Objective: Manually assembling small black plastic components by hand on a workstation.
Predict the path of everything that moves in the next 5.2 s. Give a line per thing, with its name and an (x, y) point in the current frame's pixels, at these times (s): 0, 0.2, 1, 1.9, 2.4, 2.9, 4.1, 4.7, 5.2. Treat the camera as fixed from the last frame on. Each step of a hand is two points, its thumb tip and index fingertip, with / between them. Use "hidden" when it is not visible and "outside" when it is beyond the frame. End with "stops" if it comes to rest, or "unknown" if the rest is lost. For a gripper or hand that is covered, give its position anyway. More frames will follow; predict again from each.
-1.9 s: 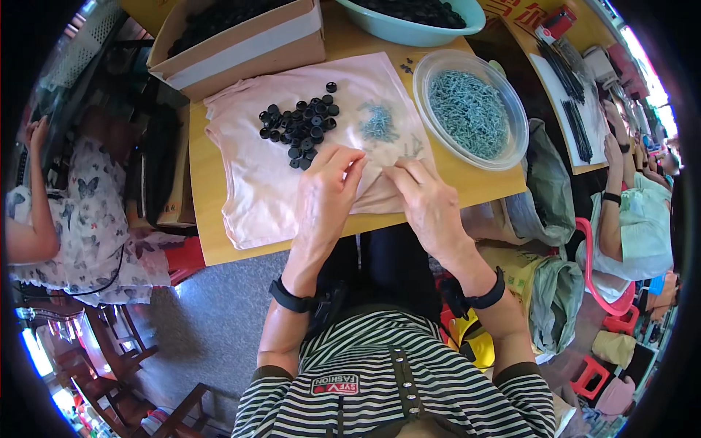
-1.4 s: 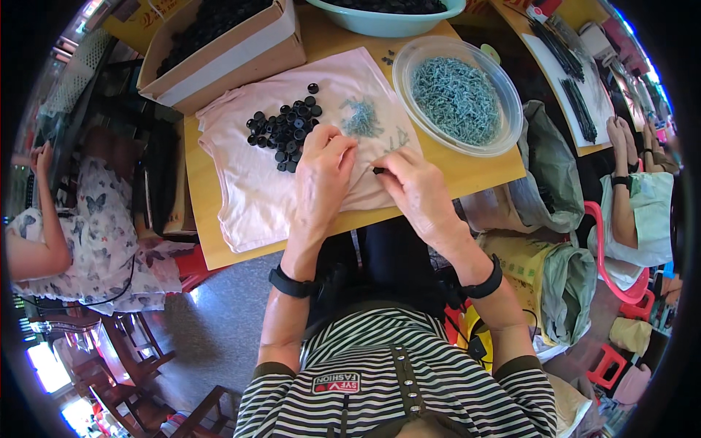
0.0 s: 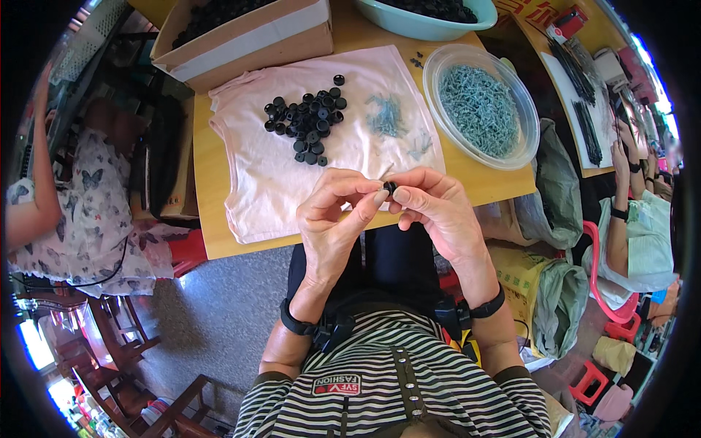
small black plastic insert: (389, 187) (393, 176) (394, 175) (410, 186) (427, 184) (435, 183) (395, 206) (392, 201) (394, 196)
round black plastic cap: hidden hidden (342, 119) (381, 195) (376, 198) (372, 200) (382, 206) (385, 204) (389, 198)
small metal spring: (384, 178) (384, 178) hidden (404, 187) (423, 186) (430, 185) hidden hidden hidden
left hand: (378, 198)/(374, 186) (377, 187)/(372, 173) (336, 130)/(333, 117) (379, 211)/(370, 184) (372, 213)/(364, 186) (367, 214)/(360, 186) (375, 221)/(367, 191) (378, 218)/(376, 192) (384, 212)/(379, 195)
right hand: (405, 191)/(391, 181) (406, 181)/(396, 172) (398, 185)/(395, 172) (428, 192)/(411, 175) (446, 189)/(420, 173) (454, 184)/(423, 174) (401, 220)/(408, 194) (408, 214)/(405, 185) (397, 210)/(400, 182)

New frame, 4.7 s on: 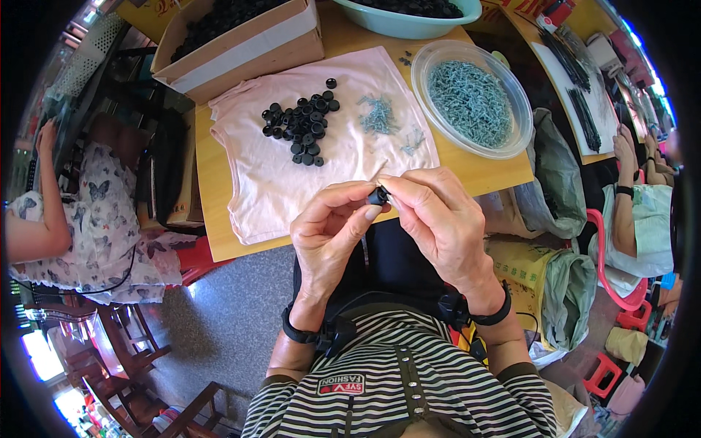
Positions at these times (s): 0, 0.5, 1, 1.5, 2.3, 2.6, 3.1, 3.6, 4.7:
round black plastic cap: (377, 197) (382, 192) (376, 186) (410, 1) hidden hidden hidden hidden hidden
left hand: (371, 211)/(368, 186) (377, 205)/(372, 189) (371, 199)/(367, 185) (306, 168)/(304, 154) (289, 160)/(280, 134) (263, 133)/(269, 103) (285, 152)/(285, 126) (301, 157)/(295, 133) (361, 144)/(359, 142)
right hand: (400, 206)/(394, 177) (391, 203)/(390, 175) (387, 197)/(384, 175) (408, 8)/outside (335, 132)/(325, 123) (318, 111)/(310, 105) (307, 112)/(300, 107) (311, 106)/(311, 98) (399, 175)/(400, 165)

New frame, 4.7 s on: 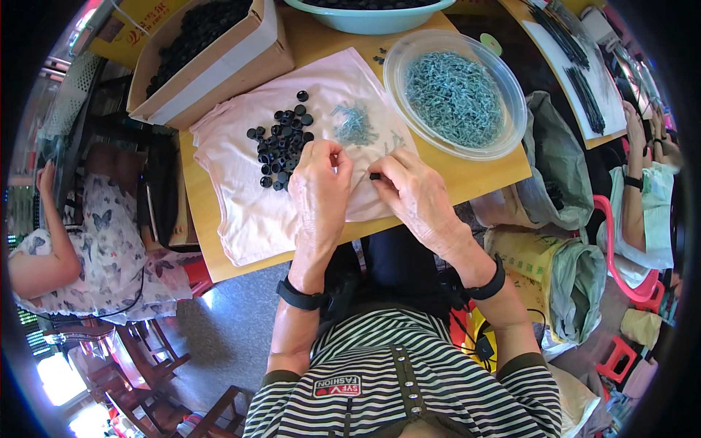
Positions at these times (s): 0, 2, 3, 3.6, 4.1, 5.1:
small black plastic insert: (375, 175) (380, 172) (370, 198) (367, 189) (370, 184) (360, 203)
round black plastic cap: hidden hidden hidden hidden (316, 171) (336, 191)
small metal spring: hidden (345, 181) (354, 200) (362, 191) (363, 187) (352, 202)
left hand: (339, 155)/(337, 154) (334, 186)/(337, 170) (347, 214)/(341, 202) (331, 204)/(320, 181) (315, 180)/(306, 170) (332, 209)/(319, 182)
right hand: (381, 184)/(381, 174) (386, 181)/(384, 167) (384, 202)/(370, 187) (379, 195)/(370, 182) (379, 192)/(373, 179) (371, 209)/(361, 189)

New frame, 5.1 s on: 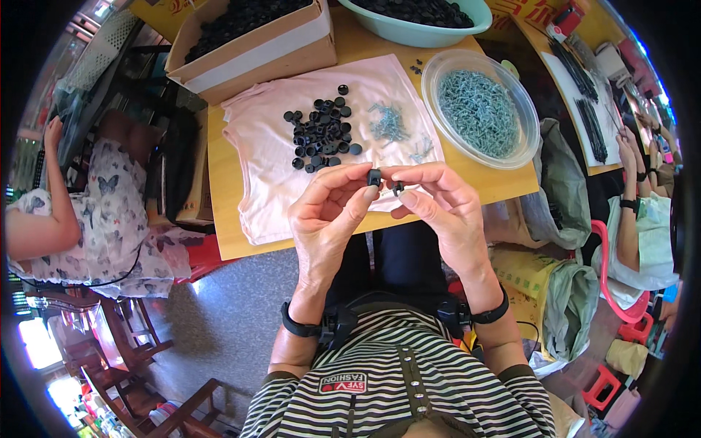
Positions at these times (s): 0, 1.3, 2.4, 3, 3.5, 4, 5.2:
round black plastic cap: (375, 176) (378, 190) (385, 190) (386, 189) (384, 185) (432, 3) hidden
left hand: (368, 193)/(360, 166) (375, 203)/(368, 179) (383, 206)/(377, 179) (381, 204)/(375, 186) (376, 196)/(373, 181) (302, 173)/(298, 163) (380, 161)/(382, 151)
right hand: (410, 195)/(401, 177) (415, 193)/(407, 177) (406, 200)/(401, 174) (397, 202)/(394, 173) (393, 195)/(387, 172) (429, 16)/(439, 1) (428, 193)/(423, 178)

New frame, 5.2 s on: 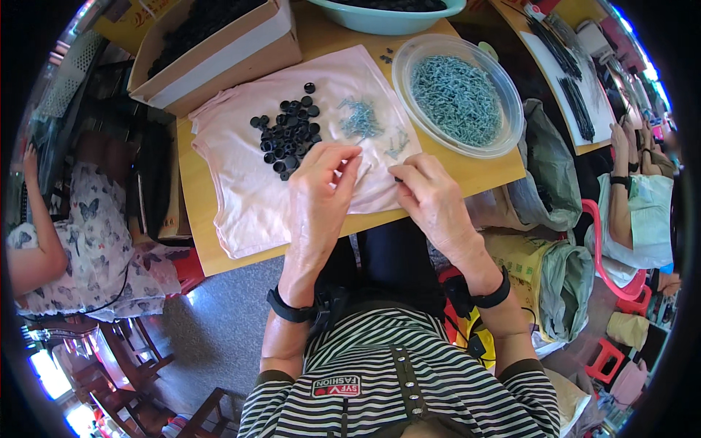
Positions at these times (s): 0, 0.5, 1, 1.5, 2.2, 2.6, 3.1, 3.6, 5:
small metal spring: hidden hidden hidden (367, 162) (362, 168) (359, 167) (355, 166) (359, 161) (344, 169)
left hand: (353, 161)/(354, 150) (381, 156)/(382, 149) (360, 161)/(359, 154) (360, 167)/(356, 164) (355, 173)/(352, 170) (342, 179)/(339, 175) (351, 173)/(348, 168) (352, 169)/(352, 169) (334, 172)/(332, 171)
right hand: (408, 189)/(401, 174) (400, 199)/(394, 183) (405, 193)/(405, 182) (381, 169)/(381, 161) (368, 158)/(367, 149) (372, 158)/(372, 153) (367, 169)/(368, 164) (369, 165)/(373, 162) (382, 156)/(385, 147)

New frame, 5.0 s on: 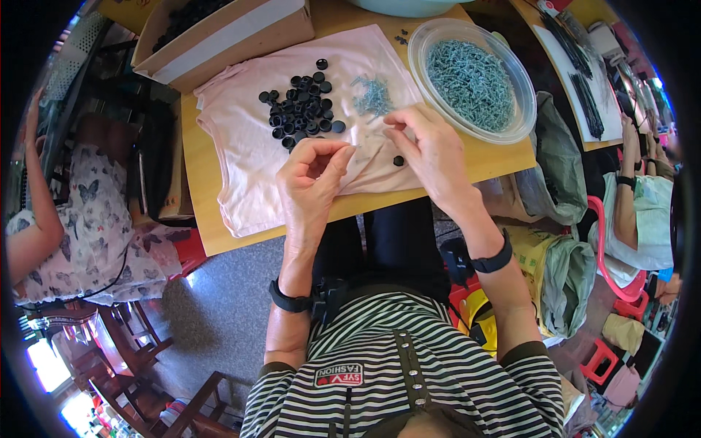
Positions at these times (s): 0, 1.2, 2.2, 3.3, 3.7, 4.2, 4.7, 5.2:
small black plastic insert: (399, 161) (400, 161) (392, 161) (387, 159) (388, 155) (433, 145) (412, 153) (385, 152)
small metal spring: (355, 147) (389, 164) (384, 164) (381, 163) (379, 158) (427, 146) (398, 156) (373, 156)
round black plastic cap: hidden hidden hidden (323, 136) (352, 156) (380, 167) (370, 162) (359, 157)
left hand: (344, 149)/(342, 148) (377, 175)/(366, 153) (370, 175)/(370, 154) (325, 149)/(316, 131) (353, 172)/(339, 143) (377, 184)/(367, 151) (364, 176)/(357, 150) (347, 168)/(347, 143)
right hand: (394, 136)/(397, 126) (417, 161)/(399, 152) (401, 165)/(393, 157) (398, 167)/(390, 153) (403, 166)/(390, 145) (451, 148)/(425, 135) (427, 162)/(416, 140) (397, 165)/(395, 146)

